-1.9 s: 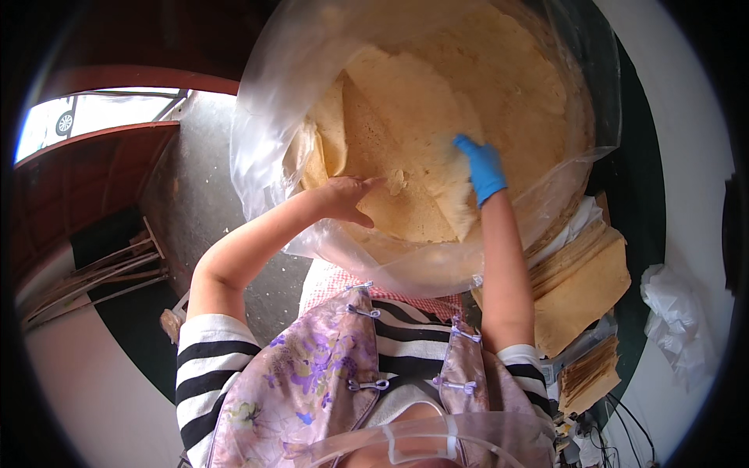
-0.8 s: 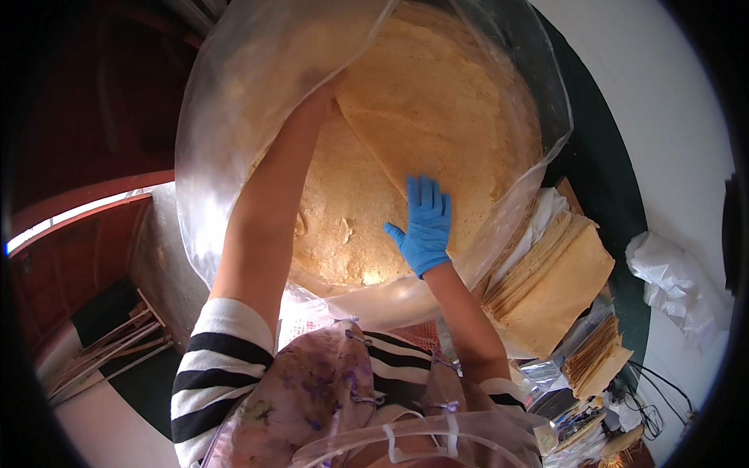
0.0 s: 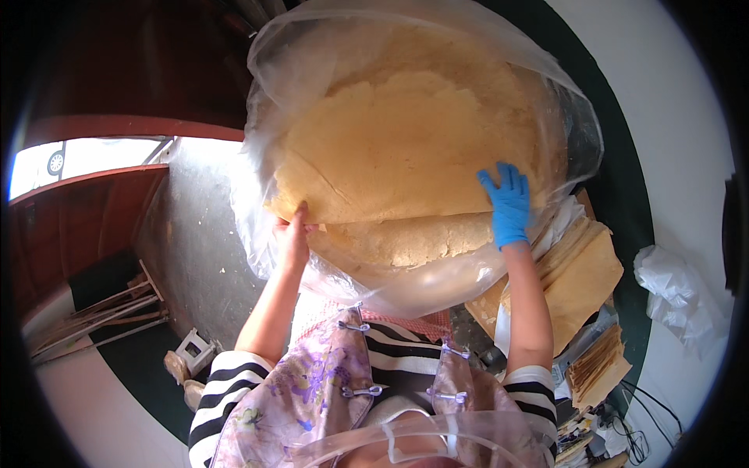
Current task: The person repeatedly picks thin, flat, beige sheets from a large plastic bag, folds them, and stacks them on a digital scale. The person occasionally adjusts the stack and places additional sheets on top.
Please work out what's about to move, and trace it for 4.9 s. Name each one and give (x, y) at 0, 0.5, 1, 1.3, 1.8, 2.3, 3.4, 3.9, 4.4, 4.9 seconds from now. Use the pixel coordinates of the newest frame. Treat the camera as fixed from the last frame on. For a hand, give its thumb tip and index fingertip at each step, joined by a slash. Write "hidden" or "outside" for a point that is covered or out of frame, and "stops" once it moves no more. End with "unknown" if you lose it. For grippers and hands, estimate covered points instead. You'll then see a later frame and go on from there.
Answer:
thin beige sheet: (398, 158) (424, 162) (441, 156) (439, 166) (473, 173) (469, 189) (578, 291) stops
thin beige sheet: hidden hidden hidden hidden hidden hidden (448, 163) (427, 156) (403, 163) (397, 164)
large clear plastic bag: (410, 152) (410, 152) (410, 152) (410, 152) (410, 152) (410, 152) (410, 152) (410, 152) (410, 152) (401, 169)
left hand: (303, 204)/(301, 199) (402, 225)/(397, 188) (392, 173)/(384, 142) (401, 183)/(387, 162) (452, 153)/(452, 123) (435, 201)/(435, 180) (555, 300)/(564, 274) (314, 177)/(319, 171) (288, 183)/(301, 165) (295, 188)/(301, 154)
right hand: (498, 191)/(486, 167) (381, 205)/(394, 189) (391, 235)/(411, 198) (403, 218)/(423, 182) (456, 206)/(451, 198) (452, 234)/(439, 221) (446, 346)/(437, 327) (365, 243)/(360, 212) (356, 221)/(359, 208) (372, 190)/(377, 194)

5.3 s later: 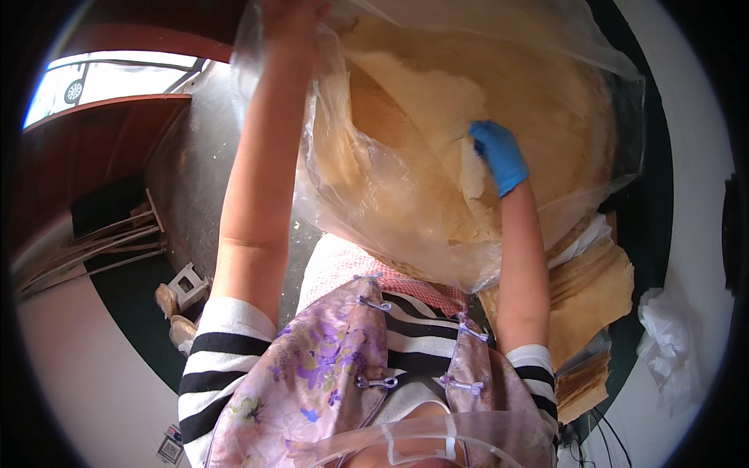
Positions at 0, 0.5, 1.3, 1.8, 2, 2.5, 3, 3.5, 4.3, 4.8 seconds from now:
thin beige sheet: (456, 123) (514, 127) (547, 138) (575, 91) (491, 85) (475, 131) (479, 133) (481, 131) (511, 146) (492, 188)
large clear plastic bag: (445, 135) (467, 125) stops
left hand: outside (469, 71)/(470, 48) (547, 87)/(546, 74) outside (311, 76)/(313, 65) (414, 204)/(409, 189) (444, 118)/(443, 82) (423, 141)/(411, 118) (499, 135)/(506, 106) (468, 191)/(474, 176)
right hand: (474, 125)/(468, 130) (552, 167)/(542, 160) (455, 182)/(498, 161) (554, 225)/(572, 191) (581, 209)/(578, 172) (395, 179)/(410, 157) (431, 180)/(425, 177) (438, 195)/(470, 158) (494, 191)/(486, 180) (470, 273)/(456, 257)

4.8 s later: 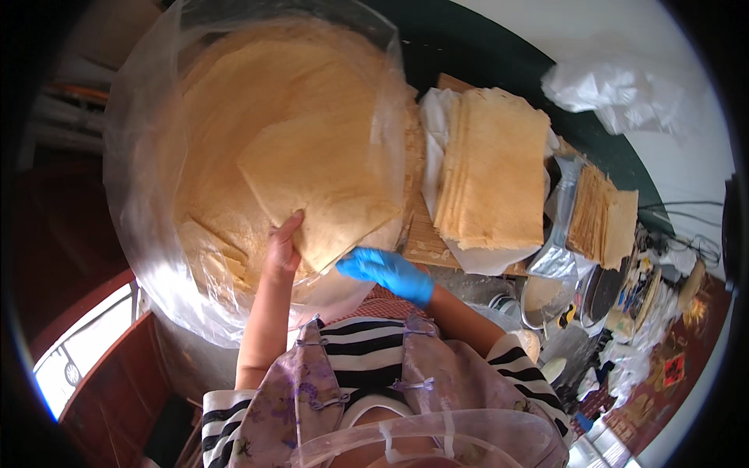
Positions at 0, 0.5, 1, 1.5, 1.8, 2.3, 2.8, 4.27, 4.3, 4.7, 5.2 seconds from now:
thin beige sheet: (322, 187) (518, 175) (527, 263) (506, 171) (499, 165) stops
ragged beige sheet: hidden (275, 155) (275, 155) (275, 155) (275, 155) (280, 169) (273, 184) (270, 170) (270, 169) (278, 159) (309, 123)
large clear plastic bag: (258, 170) (258, 170) (258, 170) (258, 170) (258, 170) (258, 170) (258, 170) (258, 170) (258, 170) (258, 170) (238, 185)
left hand: (299, 213)/(298, 198) (489, 207)/(498, 174) (596, 220)/(606, 213) (367, 188)/(366, 175) (258, 227)/(244, 216) (226, 268)/(224, 260) (217, 267)/(207, 259) (284, 279)/(265, 245) (285, 279)/(265, 243) (291, 296)/(274, 248) (153, 138)/(141, 132)
right hand: (363, 260)/(349, 259) (483, 346)/(470, 323) (531, 237)/(527, 209) (530, 181)/(522, 171) (547, 162)/(560, 147) (280, 276)/(261, 258) (268, 223)/(273, 221) (263, 251)/(257, 229) (264, 255)/(253, 228) (279, 155)/(284, 151) (345, 108)/(346, 107)

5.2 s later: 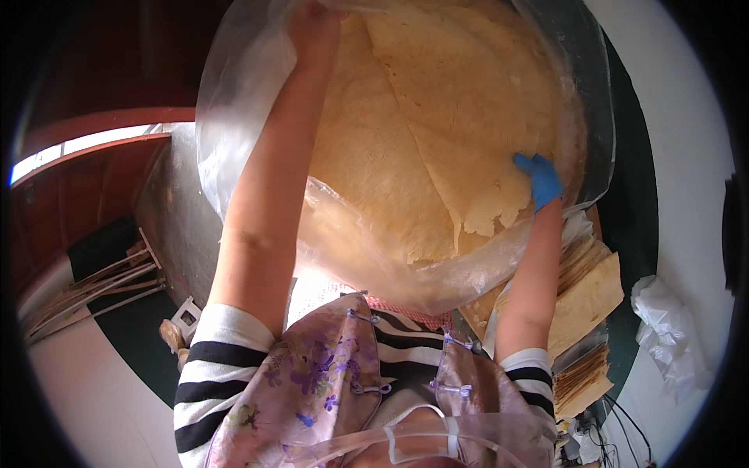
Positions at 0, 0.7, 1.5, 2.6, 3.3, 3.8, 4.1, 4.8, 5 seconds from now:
ragged beige sheet: (468, 123) (468, 130) (477, 63) (452, 153) (435, 204) (485, 193) (473, 206) (464, 201) (447, 202)
left hand: (352, 8)/outside (398, 42)/(390, 50) (432, 55)/(441, 67) (444, 132)/(456, 102) (394, 265)/(420, 254) (376, 276)/(385, 275) (350, 248)/(358, 239) (404, 301)/(412, 293) (398, 299)/(406, 293)
right hand: (519, 156)/(516, 151) (417, 202)/(448, 166) (522, 115)/(526, 104) (520, 193)/(522, 169) (482, 188)/(478, 163) (609, 201)/(603, 200) (588, 248)/(584, 239) (577, 227)/(574, 199) (548, 188)/(548, 163)

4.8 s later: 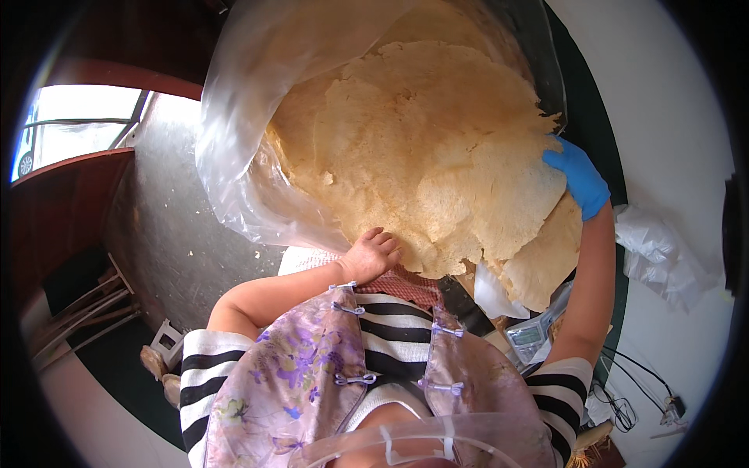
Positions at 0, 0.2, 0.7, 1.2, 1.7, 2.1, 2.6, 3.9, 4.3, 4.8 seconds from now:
ragged beige sheet: (433, 158) (418, 159) (400, 146) (403, 141) (411, 127) (412, 124) (412, 122) (401, 118) (428, 156) (568, 256)
left hand: (389, 262)/(397, 252) (384, 261)/(391, 253) (371, 268)/(368, 266) (384, 253)/(385, 250) (399, 186)/(401, 158) (393, 163)/(383, 131) (386, 163)/(381, 164) (360, 137)/(351, 133) (395, 166)/(391, 146) (541, 264)/(548, 237)
right hand: (543, 153)/(535, 134) (510, 118)/(506, 104) (438, 90)/(456, 60) (426, 226)/(406, 181) (426, 164)/(417, 170) (434, 174)/(448, 146) (430, 192)/(414, 139) (418, 160)/(412, 148) (425, 230)/(408, 221) (558, 297)/(554, 279)

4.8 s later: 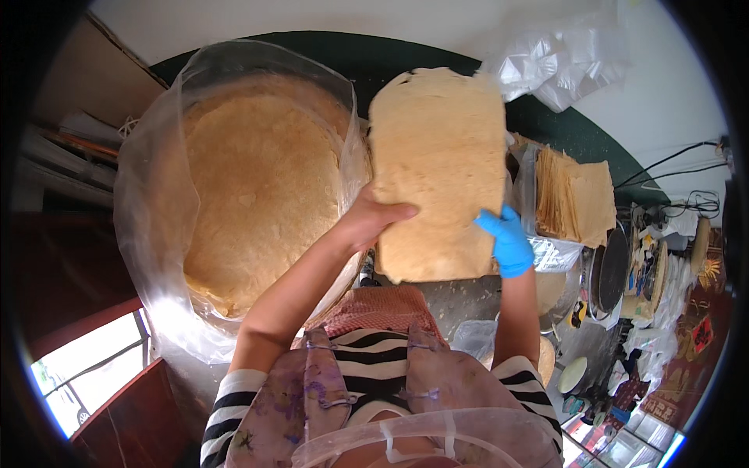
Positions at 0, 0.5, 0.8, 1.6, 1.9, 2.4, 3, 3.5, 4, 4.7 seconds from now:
ragged beige sheet: (439, 175) (454, 173) (449, 174) (435, 166) stops
thin beige sheet: (263, 199) (263, 199) (263, 199) (252, 216) (251, 217) (244, 219) (263, 185) (269, 173) (264, 159) (153, 208)
large clear plastic bag: (246, 199) (246, 199) (246, 199) (246, 199) (246, 199) (204, 249) (211, 230) (244, 211) stops
left hand: (415, 211)/(410, 180) (425, 206)/(410, 186) (429, 213)/(416, 189) (234, 301)/(235, 293) (213, 284)/(197, 265) (146, 265)/(125, 270) (118, 228)/(101, 235) (219, 181)/(199, 177) (210, 153)/(208, 148) (100, 265)/(93, 247)
right hand: (480, 213)/(472, 199) (486, 178)/(503, 155) (426, 161)/(431, 125) (283, 310)/(263, 288) (270, 298)/(257, 284) (248, 243)/(249, 243) (292, 135)/(286, 130) (323, 141)/(326, 126) (281, 233)/(278, 193) (311, 154)/(270, 130)

